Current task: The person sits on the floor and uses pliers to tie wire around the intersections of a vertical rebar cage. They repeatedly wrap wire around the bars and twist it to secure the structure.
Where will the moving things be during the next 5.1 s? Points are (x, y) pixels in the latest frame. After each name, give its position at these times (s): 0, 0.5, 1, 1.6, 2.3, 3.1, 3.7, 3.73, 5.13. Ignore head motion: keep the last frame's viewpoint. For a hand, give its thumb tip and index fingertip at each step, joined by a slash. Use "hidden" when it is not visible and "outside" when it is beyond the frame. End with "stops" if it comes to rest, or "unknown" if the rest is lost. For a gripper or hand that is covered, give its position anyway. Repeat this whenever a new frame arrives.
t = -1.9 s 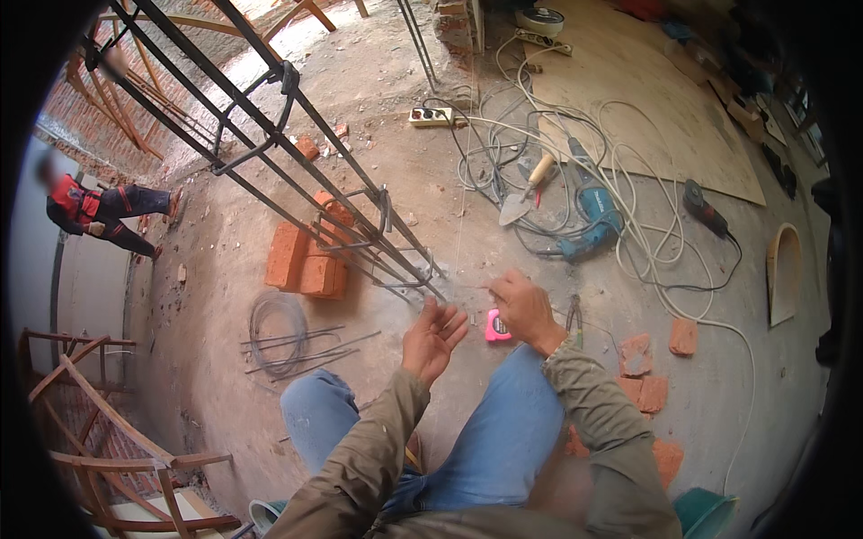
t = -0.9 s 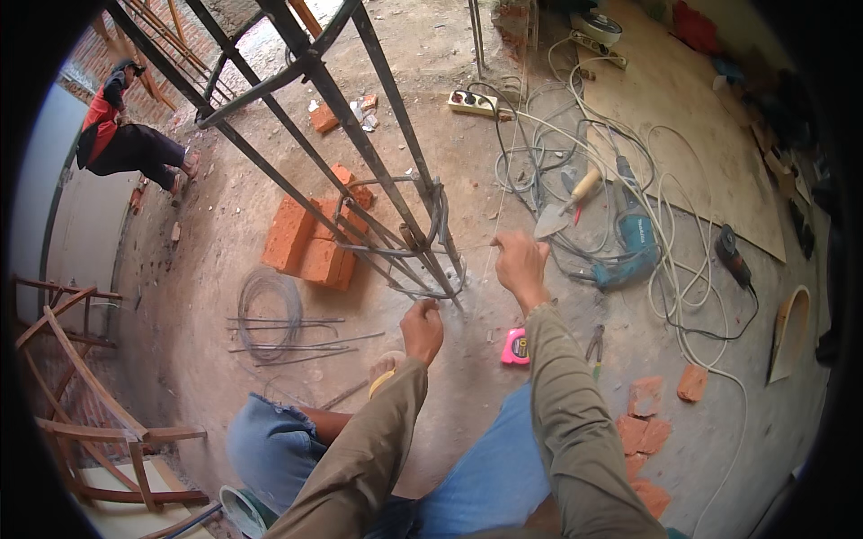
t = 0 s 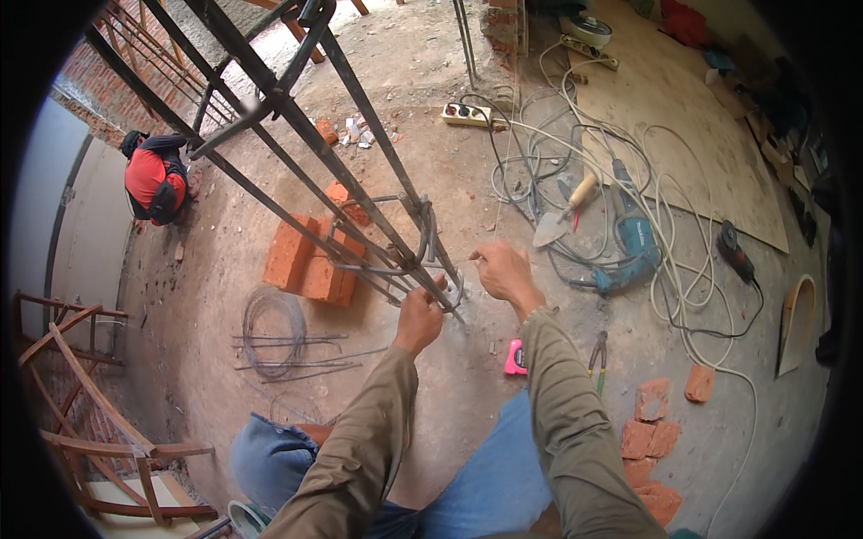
left hand: (429, 303)/(439, 276) (456, 287)/(462, 275) (448, 292)/(453, 271) (437, 297)/(447, 277) (433, 299)/(444, 278) (431, 299)/(440, 277) (433, 300)/(445, 278) (433, 300)/(445, 279) (449, 277)/(446, 273)
right hand: (478, 261)/(476, 260) (453, 292)/(470, 264) (465, 276)/(468, 266) (465, 272)/(467, 267) (464, 269)/(469, 270) (473, 264)/(470, 265) (462, 274)/(467, 274) (462, 273)/(466, 274) (485, 278)/(485, 277)

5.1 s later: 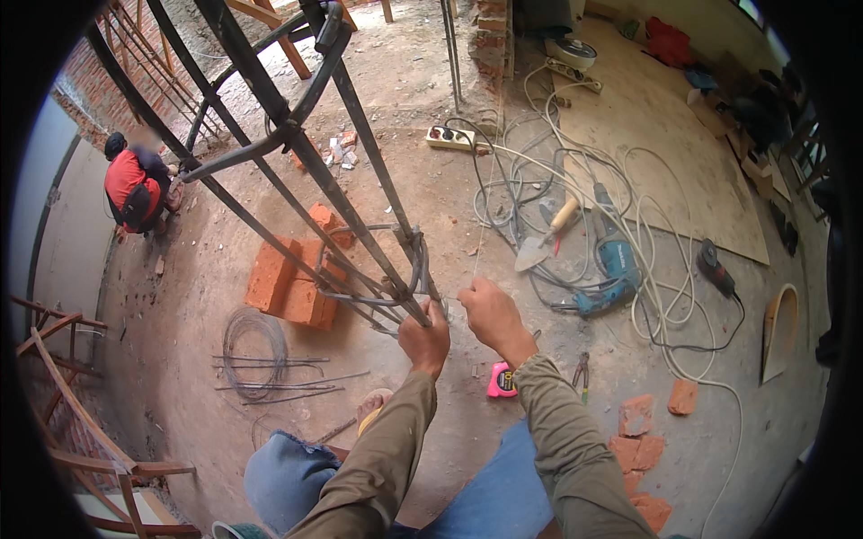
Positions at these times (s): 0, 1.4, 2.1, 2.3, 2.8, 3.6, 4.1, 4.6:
green-handled pliers: (581, 377) (581, 382) (561, 308) (495, 261) (482, 256) (486, 274) (487, 289) (501, 305)
thin piece of tie wire: (448, 299) (449, 314) (468, 290) (452, 286) (457, 289) (454, 297) (462, 294) (465, 298)
left hand: (433, 303)/(429, 299) (430, 308)/(426, 302) (436, 307)/(435, 303) (438, 306)/(438, 308) (442, 309)/(441, 309) (443, 310)/(440, 308) (476, 359)/(448, 330) (505, 308)/(499, 286)
right hand: (469, 304)/(469, 303) (570, 395)/(592, 392) (575, 340)/(568, 315) (542, 260)/(515, 237) (521, 248)/(489, 231) (513, 264)/(507, 258) (519, 309)/(534, 294) (519, 330)/(531, 314)

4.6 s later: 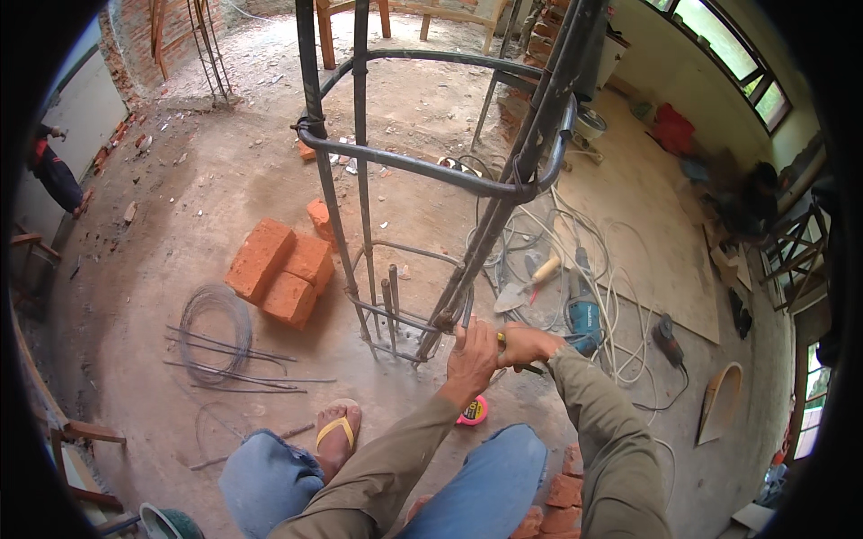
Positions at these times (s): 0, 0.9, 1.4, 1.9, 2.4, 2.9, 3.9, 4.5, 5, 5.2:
green-handled pliers: (496, 341) (508, 332) (502, 318) (503, 324) (506, 335) (506, 331) (506, 320) (508, 368) (511, 388) (505, 402)
thin piece of tie wire: (450, 327) hidden hidden hidden hidden hidden (428, 321) (472, 376) (507, 416) (491, 430)
left hand: (487, 344)/(486, 322) (495, 331)/(495, 321) (492, 323)/(491, 316) (490, 333)/(488, 324) (504, 331)/(497, 328) (500, 330)/(500, 324) (497, 329)/(498, 314) (511, 394)/(509, 385) (501, 387)/(505, 393) (485, 405)/(487, 412)
right hand: (497, 365)/(508, 352) (513, 349)/(523, 344) (507, 319)/(515, 312) (517, 319)/(516, 312) (517, 337)/(520, 335) (511, 356)/(514, 338) (509, 333)/(516, 312) (517, 403)/(526, 391) (514, 423)/(510, 399) (521, 429)/(523, 406)

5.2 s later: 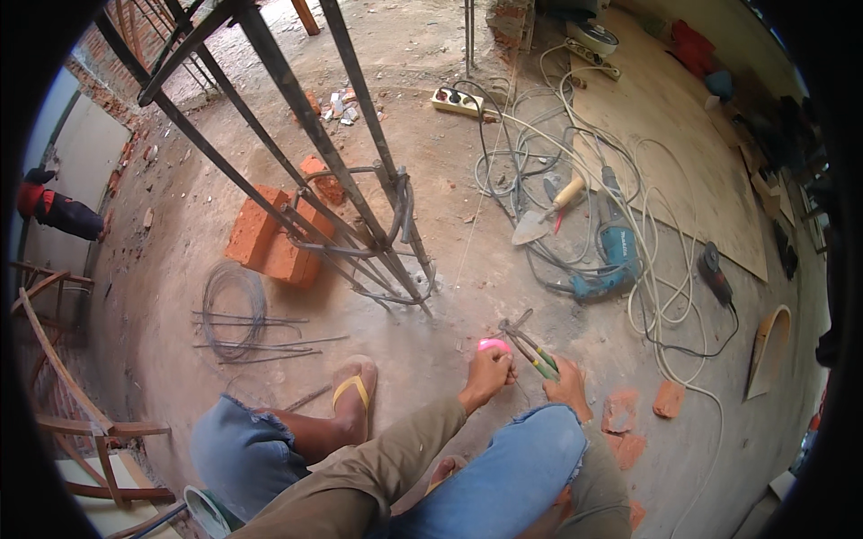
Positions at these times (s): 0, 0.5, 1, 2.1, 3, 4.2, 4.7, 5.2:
green-handled pliers: (531, 349) (570, 379) (573, 369) (573, 369) (573, 369) (570, 371) (491, 362) (471, 342)
thin piece of tie wire: (518, 381) (507, 407) (513, 363) (435, 310) (432, 332) (426, 331) (429, 336) (431, 349)
left hand: (510, 353)/(513, 361) (503, 387)/(503, 392) (500, 351)/(505, 354) (415, 317)/(414, 314) (419, 321)/(421, 319) (428, 330)/(427, 328) stops
right hand: (551, 380)/(554, 353) (574, 403)/(581, 395) (521, 370)/(522, 358) (461, 313)/(454, 312) (437, 340)/(430, 335) (576, 404)/(587, 387) (507, 388)/(499, 377) (490, 362)/(483, 360)

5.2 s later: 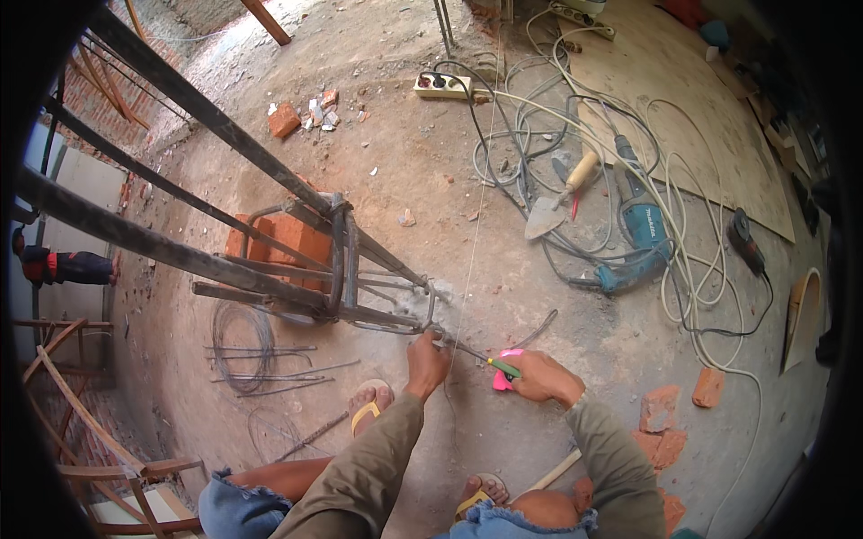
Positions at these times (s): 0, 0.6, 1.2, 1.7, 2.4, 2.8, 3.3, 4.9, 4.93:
green-handled pliers: (488, 361) (490, 354) (486, 354) (488, 347) (490, 355) (491, 357) (498, 362) (494, 345) (495, 343)
thin piece of tie wire: (449, 364) (456, 367) (452, 367) (456, 363) (453, 345) (444, 329) stops
left hand: (445, 347)/(438, 337) (447, 346)/(437, 337) (443, 345)/(432, 340) (529, 397)/(507, 366) (468, 384)/(469, 405) (491, 344)/(493, 350) (478, 330)/(491, 340) (481, 321)/(489, 327) (479, 318)/(488, 323)
right hand: (513, 377)/(506, 374) (514, 372)/(498, 357) (511, 372)/(500, 356) (520, 357)/(514, 352) (506, 383)/(506, 371) (507, 388)/(503, 377) (514, 388)/(506, 360) (513, 358)/(519, 337) (513, 354)/(518, 335)

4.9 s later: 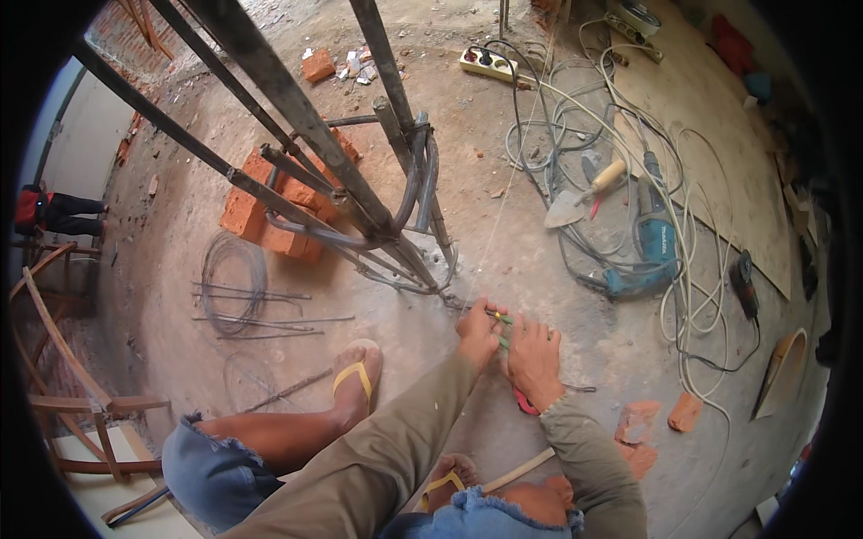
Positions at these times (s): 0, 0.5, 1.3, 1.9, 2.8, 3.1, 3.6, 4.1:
green-handled pliers: (496, 323) (491, 339) (495, 320) (501, 327) (489, 338) (500, 339) (514, 351) (564, 327)
thin piece of tie wire: (446, 296) (445, 300) (446, 298) (446, 300) (444, 299) (464, 309) (498, 326) (487, 316)
left hand: (481, 297)/(489, 304) (481, 304)/(489, 315) (485, 296)/(491, 306) (492, 296)/(496, 308) (479, 306)/(486, 315) (486, 306)/(495, 317) (503, 328)/(510, 327) (481, 322)/(481, 309)
right hand: (512, 338)/(521, 319) (499, 365)/(500, 364) (512, 344)/(520, 335) (513, 342)/(521, 334) (493, 363)/(494, 360) (505, 371)/(501, 372) (515, 391)/(514, 362) (561, 353)/(568, 326)

